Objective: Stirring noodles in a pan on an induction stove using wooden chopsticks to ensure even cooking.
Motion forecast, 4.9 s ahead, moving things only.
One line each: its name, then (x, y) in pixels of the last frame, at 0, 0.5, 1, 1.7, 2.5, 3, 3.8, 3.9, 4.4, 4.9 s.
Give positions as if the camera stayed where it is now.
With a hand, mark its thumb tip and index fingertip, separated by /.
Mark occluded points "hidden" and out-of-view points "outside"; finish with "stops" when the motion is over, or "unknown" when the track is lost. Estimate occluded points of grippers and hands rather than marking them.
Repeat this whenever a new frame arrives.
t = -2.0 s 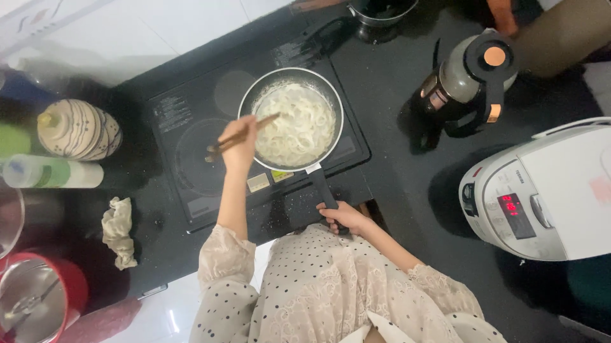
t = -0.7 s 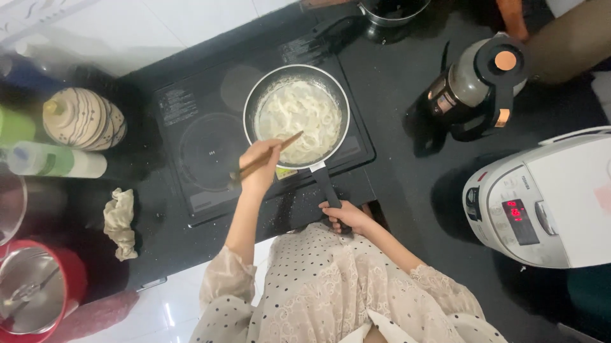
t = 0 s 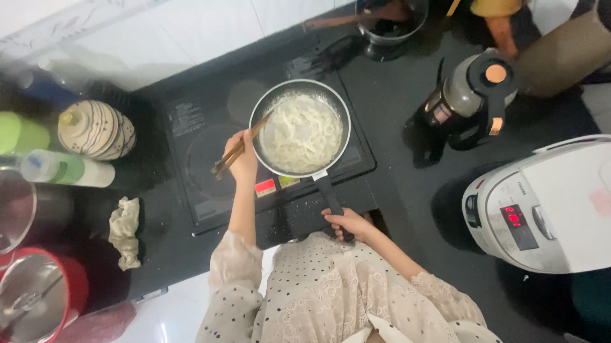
pair of wooden chopsticks: (242, 144) (293, 144) (290, 173) (290, 135) (294, 177) (290, 146) (255, 141) (261, 145) (256, 169) (258, 106)
left hand: (250, 130)/(249, 132) (304, 139)/(303, 139) (306, 169)/(311, 168) (296, 129)/(299, 125) (299, 173)/(304, 171) (296, 142)/(299, 139) (269, 136)/(273, 132) (274, 139)/(278, 135) (272, 167)/(279, 165) (272, 99)/(277, 98)

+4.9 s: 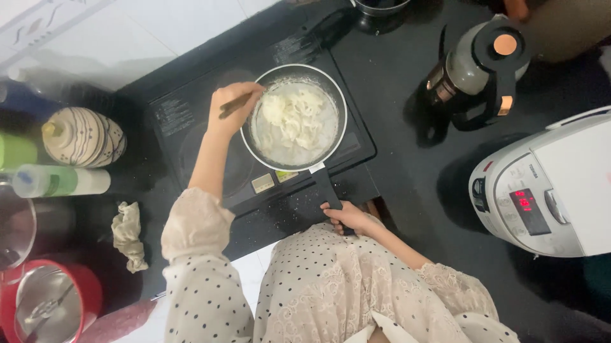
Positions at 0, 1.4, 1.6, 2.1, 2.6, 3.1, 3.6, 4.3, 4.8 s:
pair of wooden chopsticks: (243, 100) (255, 168) (271, 172) (272, 138) (271, 191) (251, 149) (285, 188) (255, 184) (257, 130)
left hand: (258, 91)/(263, 89) (273, 165)/(280, 163) (287, 167)/(293, 165) (278, 134)/(283, 127) (285, 180)/(294, 178) (260, 144)/(266, 140) (289, 175)/(294, 170) (273, 168)/(275, 164) (270, 117)/(275, 114)

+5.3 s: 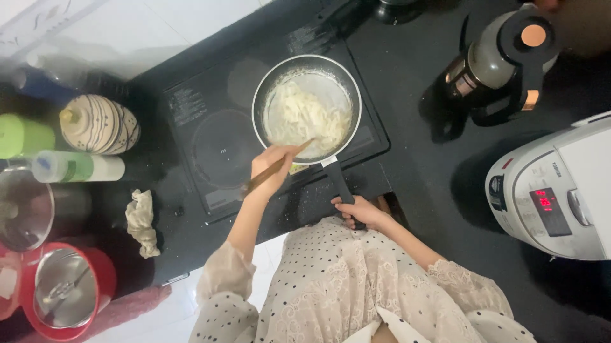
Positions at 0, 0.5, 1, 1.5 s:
pair of wooden chopsticks: (277, 166) (281, 149) (307, 147) (297, 121)
left hand: (289, 153)/(298, 150) (295, 135)/(299, 131) (316, 131)/(318, 129) (316, 110)/(318, 106)

